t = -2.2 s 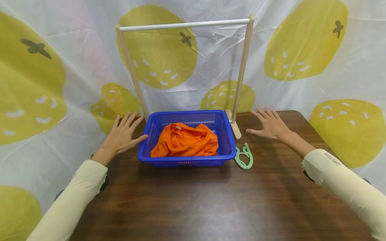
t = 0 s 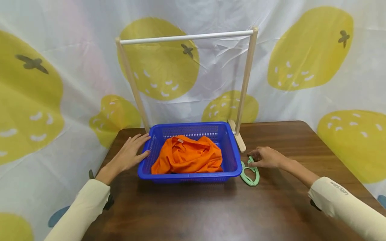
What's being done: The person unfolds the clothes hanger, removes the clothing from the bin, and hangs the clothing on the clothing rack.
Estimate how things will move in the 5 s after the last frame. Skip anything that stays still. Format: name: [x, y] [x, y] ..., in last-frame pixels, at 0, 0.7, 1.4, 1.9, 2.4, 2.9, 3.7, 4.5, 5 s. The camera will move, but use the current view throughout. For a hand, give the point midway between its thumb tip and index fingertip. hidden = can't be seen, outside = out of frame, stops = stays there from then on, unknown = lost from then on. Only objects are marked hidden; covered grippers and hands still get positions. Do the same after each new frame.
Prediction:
green folding clothes hanger: [251, 175] [251, 174] [251, 171] [252, 165] [258, 148] [246, 132] [215, 127] [198, 134] [193, 135]
left hand: [155, 143] [155, 143] [155, 143] [155, 142] [155, 143] [156, 141] [174, 128] [187, 119] [189, 118]
right hand: [248, 158] [248, 158] [247, 154] [252, 147] [257, 131] [247, 116] [220, 110] [202, 116] [197, 117]

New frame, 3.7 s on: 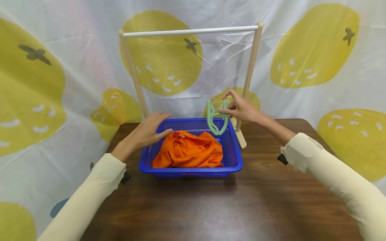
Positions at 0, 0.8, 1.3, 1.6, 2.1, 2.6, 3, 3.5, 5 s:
green folding clothes hanger: [217, 123] [200, 129] [195, 130] [195, 129] [196, 129] [196, 127] [197, 123] [197, 122] [192, 115]
left hand: [176, 123] [189, 115] [191, 114] [189, 113] [180, 116] [172, 121] [171, 124] [175, 121] [171, 117]
right hand: [222, 106] [204, 112] [199, 112] [200, 111] [205, 106] [212, 102] [216, 99] [217, 100] [217, 111]

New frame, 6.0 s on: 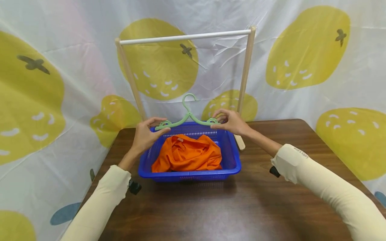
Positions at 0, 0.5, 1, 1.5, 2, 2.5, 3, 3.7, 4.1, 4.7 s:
green folding clothes hanger: [189, 114] [192, 115] [196, 117] [197, 118] [197, 119] [197, 120] [193, 122] [192, 125] [194, 127] [197, 124]
left hand: [172, 125] [175, 124] [178, 126] [179, 125] [179, 123] [179, 122] [186, 122] [187, 121] [178, 115] [157, 115]
right hand: [213, 123] [207, 123] [200, 119] [198, 120] [198, 120] [199, 121] [196, 123] [193, 126] [196, 128] [199, 125]

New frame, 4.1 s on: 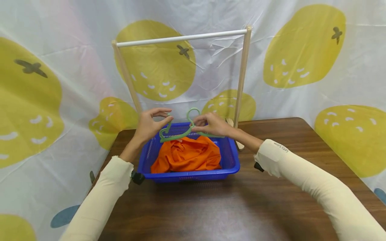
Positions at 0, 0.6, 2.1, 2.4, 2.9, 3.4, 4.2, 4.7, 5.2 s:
green folding clothes hanger: [192, 127] [195, 125] [196, 118] [193, 120] [192, 120] [190, 118] [182, 123] [180, 124] [178, 123]
left hand: [176, 115] [155, 116] [151, 131] [162, 131] [169, 133] [167, 132] [184, 125] [183, 126] [180, 125]
right hand: [194, 128] [197, 126] [198, 119] [195, 120] [195, 122] [203, 125] [195, 129] [198, 130] [199, 127]

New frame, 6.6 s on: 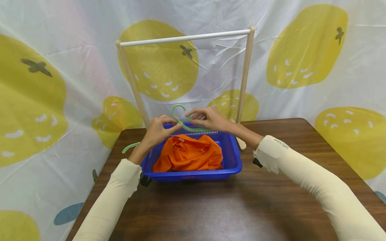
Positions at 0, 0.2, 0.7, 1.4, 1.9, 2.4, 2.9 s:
green folding clothes hanger: [181, 124] [181, 123] [179, 123] [171, 124] [169, 123] [170, 123] [173, 120]
left hand: [183, 126] [183, 126] [182, 125] [174, 126] [172, 126] [173, 125] [175, 123]
right hand: [191, 119] [194, 116] [204, 109] [218, 111] [221, 118] [220, 121] [216, 121]

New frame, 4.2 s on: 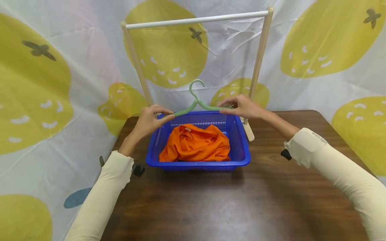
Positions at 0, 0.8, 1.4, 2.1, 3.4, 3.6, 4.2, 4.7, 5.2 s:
green folding clothes hanger: [197, 101] [208, 106] [228, 106] [233, 115] [221, 112] [219, 110] [225, 103] [217, 106] [216, 106]
left hand: [177, 117] [185, 118] [176, 122] [175, 124] [186, 123] [190, 119] [182, 115] [187, 114] [193, 113]
right hand: [220, 110] [209, 108] [228, 107] [232, 116] [223, 113] [221, 112] [225, 106] [219, 107] [217, 107]

